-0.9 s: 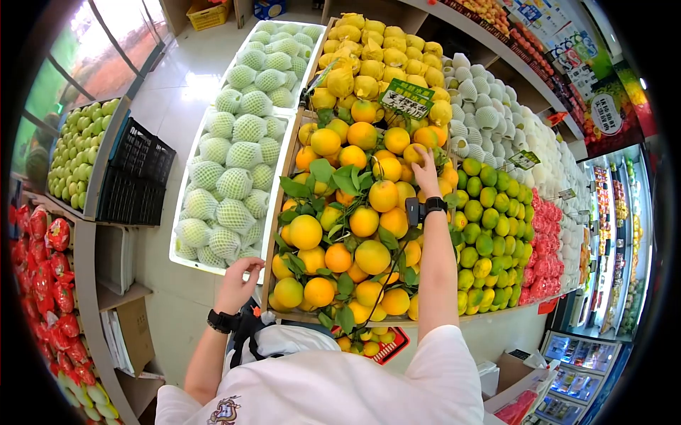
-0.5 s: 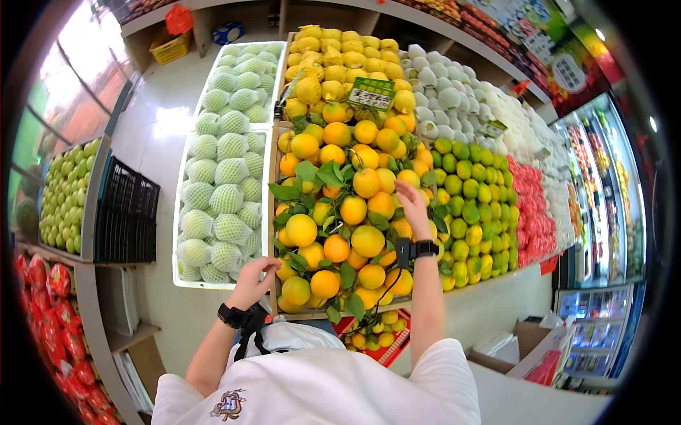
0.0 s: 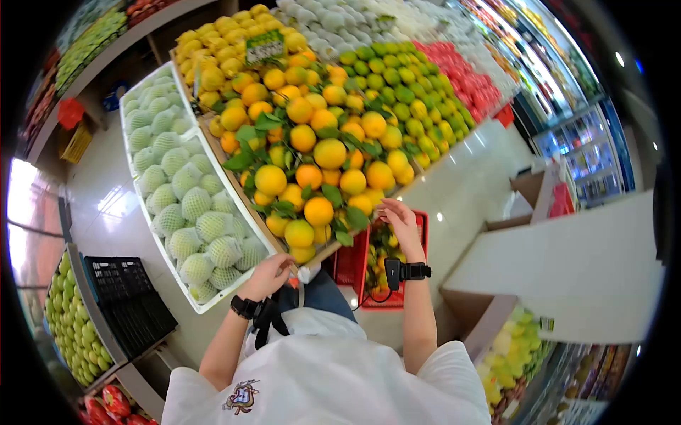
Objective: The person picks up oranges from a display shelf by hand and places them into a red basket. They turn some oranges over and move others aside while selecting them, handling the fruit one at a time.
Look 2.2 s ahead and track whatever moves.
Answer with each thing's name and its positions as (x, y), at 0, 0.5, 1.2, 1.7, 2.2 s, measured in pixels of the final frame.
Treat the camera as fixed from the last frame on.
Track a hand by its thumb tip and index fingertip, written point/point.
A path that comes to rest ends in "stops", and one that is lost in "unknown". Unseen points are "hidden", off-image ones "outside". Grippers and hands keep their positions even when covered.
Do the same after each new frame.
left hand: (289, 270)/(292, 262) (328, 302)/(330, 293) (390, 313)/(388, 308) (368, 316)/(364, 312) (376, 301)/(372, 298)
right hand: (387, 210)/(383, 201) (415, 306)/(414, 302) (390, 294)/(390, 294) (382, 273)/(386, 274) (385, 271)/(380, 276)

